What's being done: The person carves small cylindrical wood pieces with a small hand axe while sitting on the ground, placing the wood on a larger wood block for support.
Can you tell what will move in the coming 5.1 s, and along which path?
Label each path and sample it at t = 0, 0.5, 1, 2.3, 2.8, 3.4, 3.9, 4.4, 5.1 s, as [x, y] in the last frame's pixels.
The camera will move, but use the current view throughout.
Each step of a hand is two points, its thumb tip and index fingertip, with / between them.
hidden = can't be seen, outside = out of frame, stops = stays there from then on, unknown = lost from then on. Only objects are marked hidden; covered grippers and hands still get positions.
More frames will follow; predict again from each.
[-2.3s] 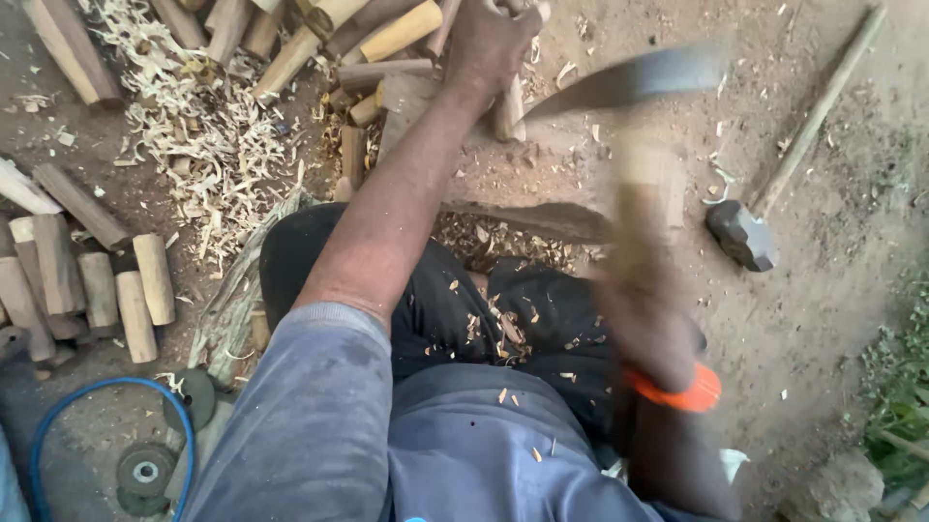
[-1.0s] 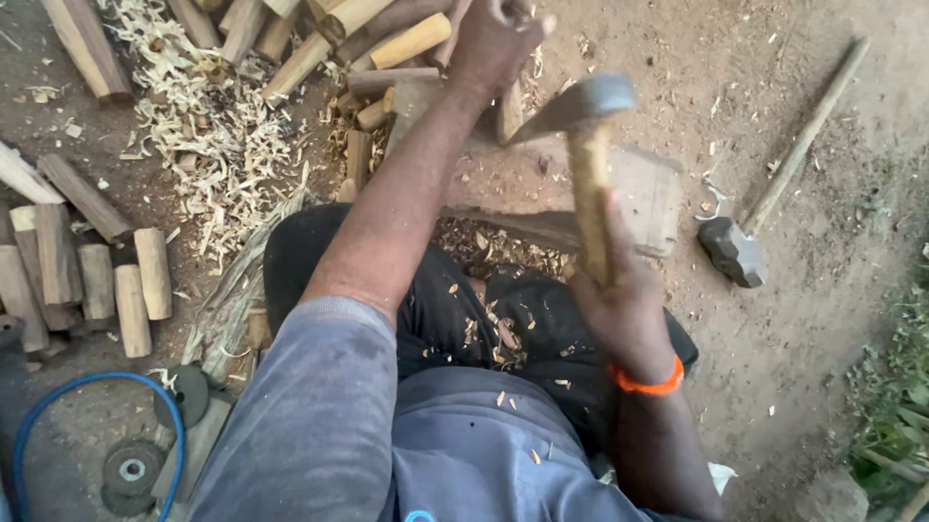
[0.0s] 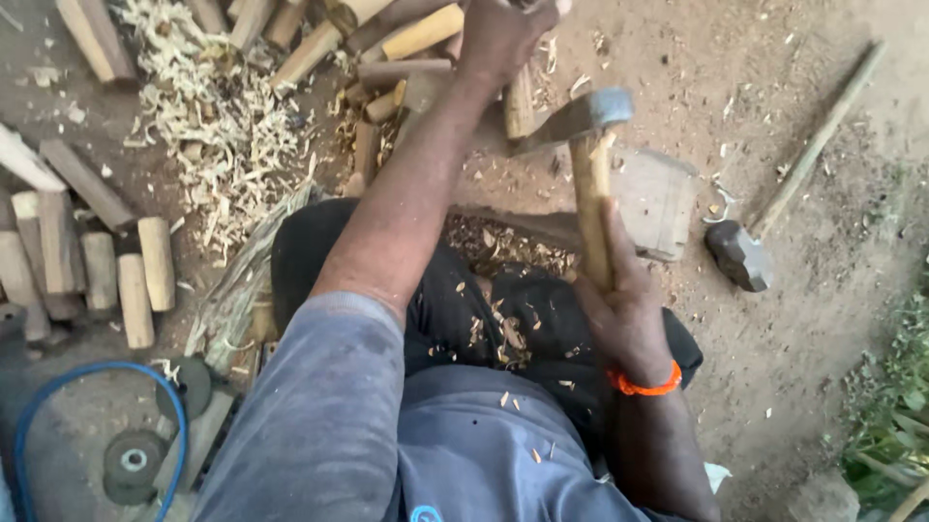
small hand axe with wooden handle: [595, 210] [842, 288] [853, 285] [641, 201] [654, 204] [596, 191] [597, 197] [595, 205] [589, 197]
short brown wooden cylinder: [518, 87] [503, 86] [510, 94] [507, 90] [507, 90] [501, 83] [508, 82] [515, 84] [500, 82]
left hand: [561, 16]/[532, 16] [538, 17]/[522, 7] [530, 20]/[516, 20] [541, 13]/[523, 13] [537, 14]/[517, 10] [528, 16]/[514, 13] [541, 17]/[524, 11] [524, 8]/[514, 6] outside/[511, 12]
right hand: [585, 283]/[618, 214] [642, 327]/[657, 277] [701, 315]/[731, 294] [614, 277]/[668, 211] [618, 289]/[705, 207] [577, 264]/[624, 180] [582, 275]/[622, 191] [596, 273]/[667, 192] [586, 271]/[622, 196]

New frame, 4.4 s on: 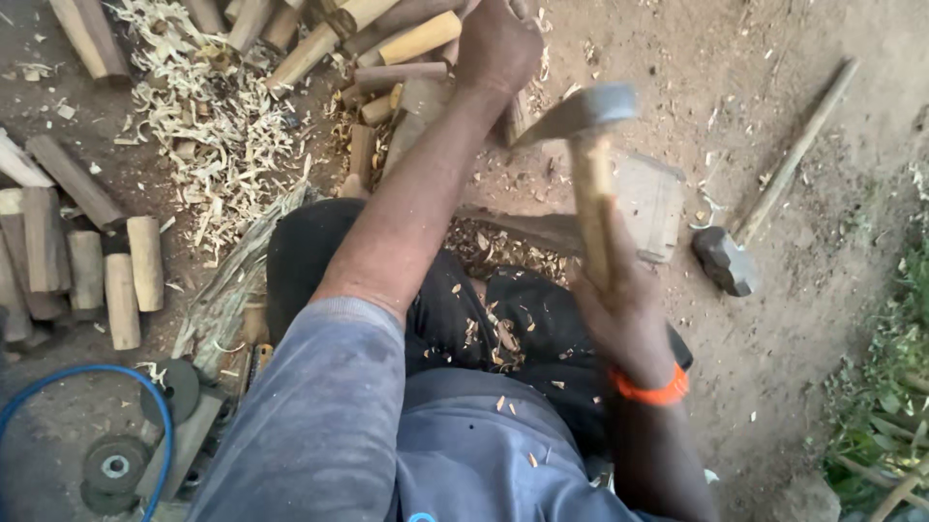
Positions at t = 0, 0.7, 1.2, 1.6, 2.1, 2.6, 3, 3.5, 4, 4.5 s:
small hand axe with wooden handle: [597, 210] [589, 203] [600, 209] [633, 203] [582, 196] [651, 286] [657, 249] [641, 261] [665, 257] [668, 273]
short brown wooden cylinder: [517, 93] [500, 91] [512, 91] [504, 93] [500, 89] [508, 130] [224, 63] outside [11, 266] outside
left hand: [526, 21]/[515, 19] [527, 6]/[512, 25] [533, 31]/[515, 21] [524, 24]/[507, 18] [517, 25]/[502, 16] [506, 139]/[504, 98] [244, 120]/[182, 87] outside outside [572, 234]/[542, 146]
right hand: [598, 277]/[666, 197] [586, 276]/[622, 202] [604, 288]/[660, 214] [604, 279]/[667, 204] [582, 271]/[630, 183] [617, 315]/[675, 261] [626, 285]/[654, 262] [618, 278]/[636, 271] [632, 299]/[682, 261] [637, 312]/[694, 254]

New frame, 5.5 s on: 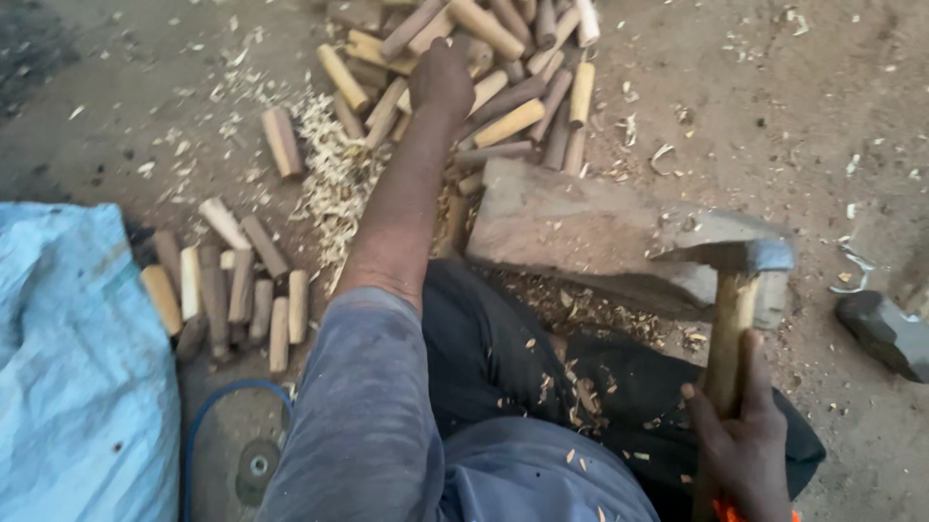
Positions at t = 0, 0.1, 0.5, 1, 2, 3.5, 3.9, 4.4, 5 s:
small hand axe with wooden handle: [727, 348] [729, 353] [732, 350] [736, 367] [736, 382] [683, 349] [674, 349] [677, 353] [718, 353]
tan wooden cylinder: [486, 26] [486, 26] [500, 19] [608, 150] [612, 175] [619, 241] [610, 241] [609, 240] [601, 243]
left hand: [465, 60]/[469, 47] [476, 58]/[476, 47] [473, 11]/outside [579, 195]/[611, 140] [632, 135]/[644, 146] [640, 200]/[645, 212] [639, 194]/[640, 201] [644, 199]/[628, 209] [635, 201]/[618, 215]
right hand: [692, 394]/[757, 336] [693, 396]/[757, 341] [696, 398]/[757, 342] [701, 411]/[762, 347] [699, 426]/[765, 366] [669, 404]/[714, 324] [660, 408]/[702, 329] [664, 405]/[708, 328] [686, 417]/[741, 345]

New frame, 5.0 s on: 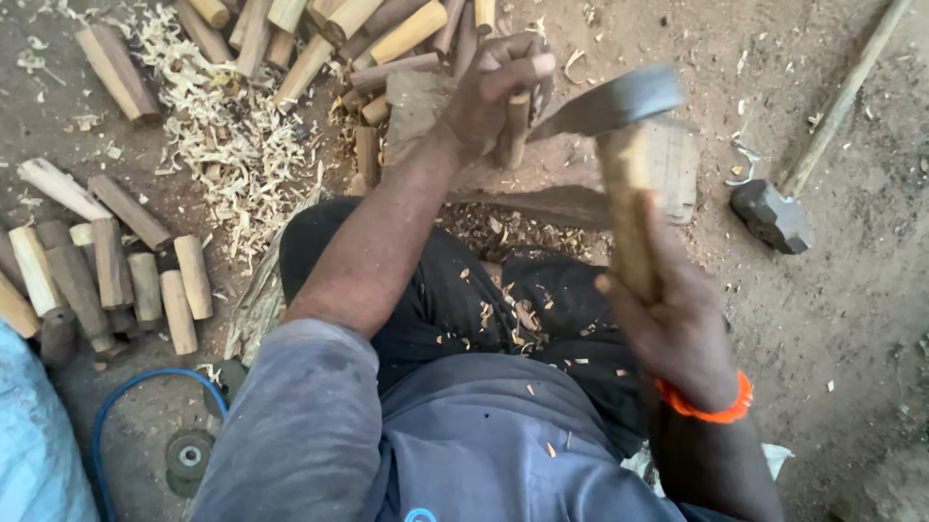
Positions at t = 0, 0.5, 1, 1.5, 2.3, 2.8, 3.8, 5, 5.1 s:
small hand axe with wooden handle: [630, 218] [648, 213] [622, 230] [828, 217] [613, 170] [632, 171] [639, 182] [684, 169] [825, 187]
tan wooden cylinder: [514, 128] [501, 118] [517, 114] [522, 88] [525, 71] [524, 78] [530, 80] [528, 70] [527, 78]
left hand: [543, 75]/[528, 95] [530, 44]/[525, 73] [527, 24]/[531, 43] [551, 1]/[538, 17] outside/[542, 16] outside/[537, 14] [570, 9]/[540, 28] outside/[539, 6] [571, 1]/[540, 7]
right hand: [605, 285]/[650, 204] [612, 285]/[663, 204] [600, 291]/[644, 216] [701, 294]/[834, 232] [597, 239]/[641, 143] [619, 251]/[662, 170] [623, 261]/[658, 185] [643, 263]/[709, 170] [692, 273]/[829, 177]

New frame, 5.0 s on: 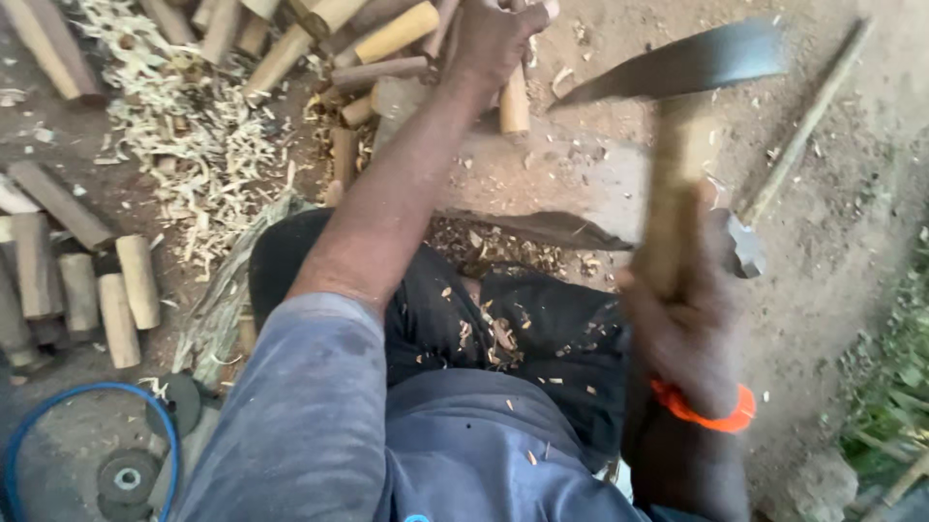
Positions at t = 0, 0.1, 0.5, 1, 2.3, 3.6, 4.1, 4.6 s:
small hand axe with wooden handle: [674, 203] [805, 233] [602, 194] [595, 206] [627, 213] [735, 229] [601, 221] [755, 261]
left hand: [552, 22]/[528, 25] [561, 26]/[529, 27] [559, 4]/[533, 25] [567, 8]/[538, 38] [570, 18]/[536, 20] [564, 13]/[534, 15] [569, 19]/[537, 13] [581, 3]/outside
right hand: [627, 289]/[699, 207] [679, 304]/[810, 225] [591, 274]/[632, 195] [597, 275]/[639, 196] [610, 283]/[653, 199] [642, 294]/[748, 212] [580, 286]/[633, 217] outside

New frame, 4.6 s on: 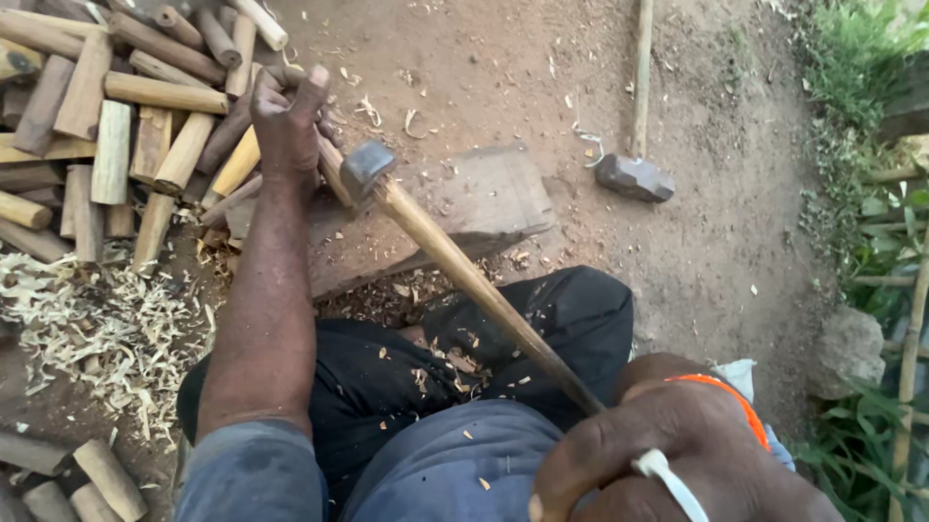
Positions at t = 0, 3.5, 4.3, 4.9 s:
small hand axe with wooden handle: [450, 258] [426, 227] [582, 289] [582, 289]
tan wooden cylinder: [325, 155] [341, 159] [328, 172] [249, 257]
left hand: [322, 70]/[301, 78] [324, 69]/[311, 71] [323, 117]/[286, 75] [245, 270]/[208, 249]
right hand: outside [454, 297]/[441, 213] [827, 356]/outside [845, 457]/outside

